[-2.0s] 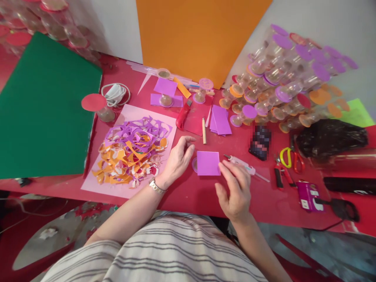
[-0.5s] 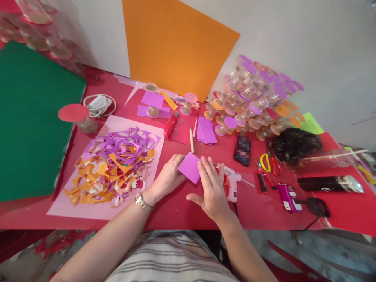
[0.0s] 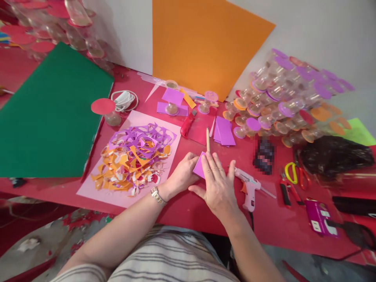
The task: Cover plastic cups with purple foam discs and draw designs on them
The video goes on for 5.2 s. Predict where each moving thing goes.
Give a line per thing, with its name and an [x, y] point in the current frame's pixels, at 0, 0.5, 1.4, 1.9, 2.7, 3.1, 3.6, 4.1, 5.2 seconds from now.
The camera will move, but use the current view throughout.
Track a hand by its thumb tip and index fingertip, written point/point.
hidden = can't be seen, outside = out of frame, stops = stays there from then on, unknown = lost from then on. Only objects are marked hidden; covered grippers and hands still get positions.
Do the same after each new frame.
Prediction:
left hand: [195, 173]/[204, 167] [197, 176]/[202, 171] [205, 175]/[202, 171] [199, 178]/[203, 173] [196, 176]/[199, 172] [201, 174]/[200, 170] [198, 173]/[199, 171] [197, 175]/[200, 169] [202, 172]/[199, 171]
right hand: [192, 181]/[204, 155] [195, 187]/[204, 158] [218, 194]/[216, 171] [193, 191]/[196, 162] [193, 183]/[199, 162] [198, 185]/[208, 160] [192, 181]/[203, 156] stops

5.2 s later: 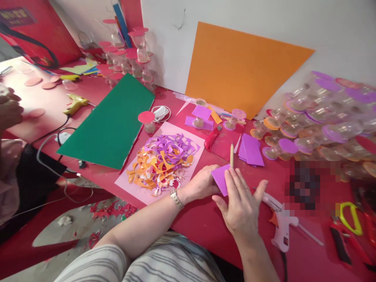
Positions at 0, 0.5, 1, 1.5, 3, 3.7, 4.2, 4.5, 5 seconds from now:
left hand: [224, 187]/[221, 185] [218, 187]/[221, 187] [222, 182]/[225, 183] [220, 186]/[220, 183] [218, 182]/[218, 182] [213, 182]/[220, 177] [217, 181]/[218, 181] [216, 182]/[217, 180] [218, 182]/[222, 176]
right hand: [215, 193]/[226, 170] [207, 193]/[220, 169] [213, 190]/[226, 167] [213, 193]/[226, 167] [207, 191]/[219, 167] [208, 189]/[219, 167] [204, 192]/[219, 166] [208, 190]/[218, 167] [205, 192]/[217, 169]

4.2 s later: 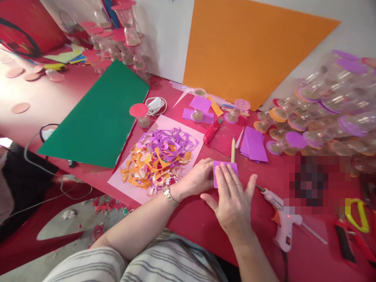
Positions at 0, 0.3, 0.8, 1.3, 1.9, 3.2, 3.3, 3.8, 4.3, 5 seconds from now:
right hand: [201, 193]/[218, 166] [206, 190]/[218, 166] [203, 193]/[216, 168] [203, 196]/[220, 167] [209, 192]/[222, 168] stops

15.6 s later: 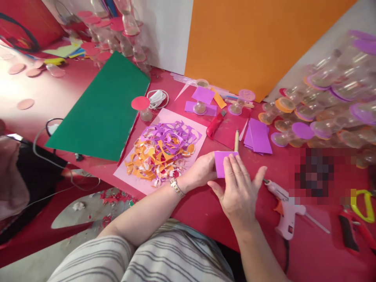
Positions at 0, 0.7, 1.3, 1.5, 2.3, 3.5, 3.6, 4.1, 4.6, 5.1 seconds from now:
left hand: [221, 171]/[229, 162] [223, 174]/[228, 166] [219, 169]/[222, 161] [217, 167]/[223, 156] [218, 170]/[225, 165] [221, 173]/[224, 170] [222, 173]/[224, 170] [220, 172]/[226, 166] [214, 172]/[227, 161] [218, 166]/[222, 165]

